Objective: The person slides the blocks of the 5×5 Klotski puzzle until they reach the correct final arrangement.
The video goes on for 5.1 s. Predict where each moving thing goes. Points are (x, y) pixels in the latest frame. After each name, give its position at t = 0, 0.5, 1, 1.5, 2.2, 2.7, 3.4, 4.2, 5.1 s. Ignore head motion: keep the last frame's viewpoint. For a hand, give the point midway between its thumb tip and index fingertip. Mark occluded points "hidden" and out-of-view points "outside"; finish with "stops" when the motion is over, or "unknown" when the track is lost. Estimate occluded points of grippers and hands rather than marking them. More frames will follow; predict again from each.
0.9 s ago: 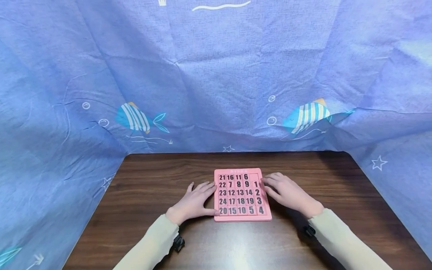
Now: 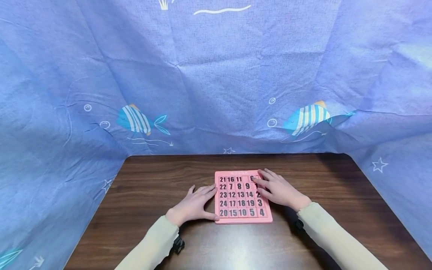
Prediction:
pink tile number 11: (239, 179) (239, 179) (241, 179) (248, 179) stops
pink tile number 16: (231, 179) (231, 179) (231, 179) (231, 179) (232, 180) (240, 180) stops
pink tile number 21: (223, 179) (223, 179) (223, 179) (223, 179) (223, 179) (223, 179) (223, 180) (232, 179) (231, 180)
right hand: (256, 186) (249, 185) (245, 188) (249, 188) (236, 188) (242, 187) (226, 188) (235, 187) (228, 195)

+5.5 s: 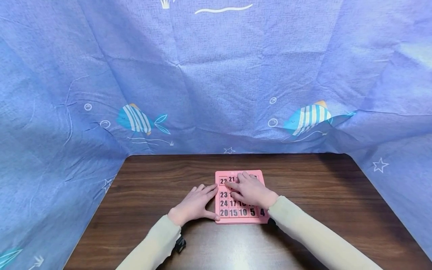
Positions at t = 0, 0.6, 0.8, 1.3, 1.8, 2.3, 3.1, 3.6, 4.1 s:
right hand: (229, 190) (228, 190) (229, 197) (229, 204) (228, 198) (228, 195) (229, 217) (228, 215) (226, 215)

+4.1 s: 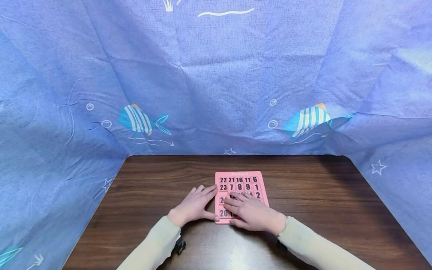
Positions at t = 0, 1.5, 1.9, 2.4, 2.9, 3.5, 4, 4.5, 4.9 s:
pink tile number 20: (223, 213) (223, 206) stops
pink tile number 15: (233, 214) (233, 214) (233, 214) (233, 214) (228, 214) (224, 213) stops
pink tile number 10: (243, 213) (243, 213) (243, 213) (243, 213) hidden hidden (242, 213) (235, 213) (233, 213)
right hand: (226, 215) (229, 216) (230, 211) (239, 222) (231, 223) (238, 219) (247, 223) (240, 223) (242, 221)

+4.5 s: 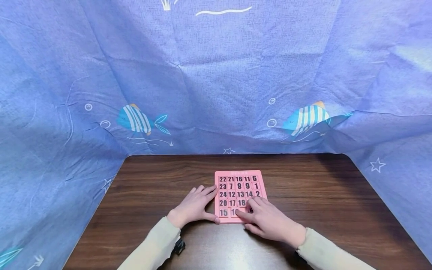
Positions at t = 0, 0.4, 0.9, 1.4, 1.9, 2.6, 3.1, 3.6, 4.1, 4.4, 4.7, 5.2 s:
pink tile number 5: (251, 211) (252, 212) (252, 212) (248, 212) (242, 212) stops
pink tile number 4: hidden hidden hidden hidden hidden (262, 212) (255, 212) stops
pink tile number 3: hidden hidden hidden hidden hidden (260, 203) (260, 203) (260, 203) (260, 208) (261, 212) stops
right hand: (240, 222) (241, 220) (259, 222) (254, 224) (249, 222) (271, 221) (264, 221) (261, 211) (264, 213) (264, 218) (264, 215) (262, 202)

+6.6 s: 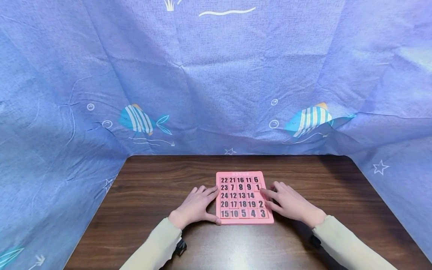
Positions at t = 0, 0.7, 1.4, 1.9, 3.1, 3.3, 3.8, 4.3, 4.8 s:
right hand: (264, 199) (263, 199) (263, 201) (260, 189) (254, 188) (251, 188) (260, 188) (250, 187) (245, 188)

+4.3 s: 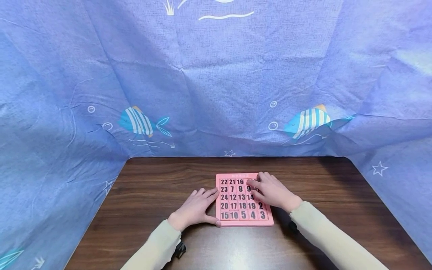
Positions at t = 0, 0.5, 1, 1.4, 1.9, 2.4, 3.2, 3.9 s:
right hand: (250, 189) (245, 189) (251, 189) (237, 189) (237, 189) (237, 189) (237, 189) (230, 189)

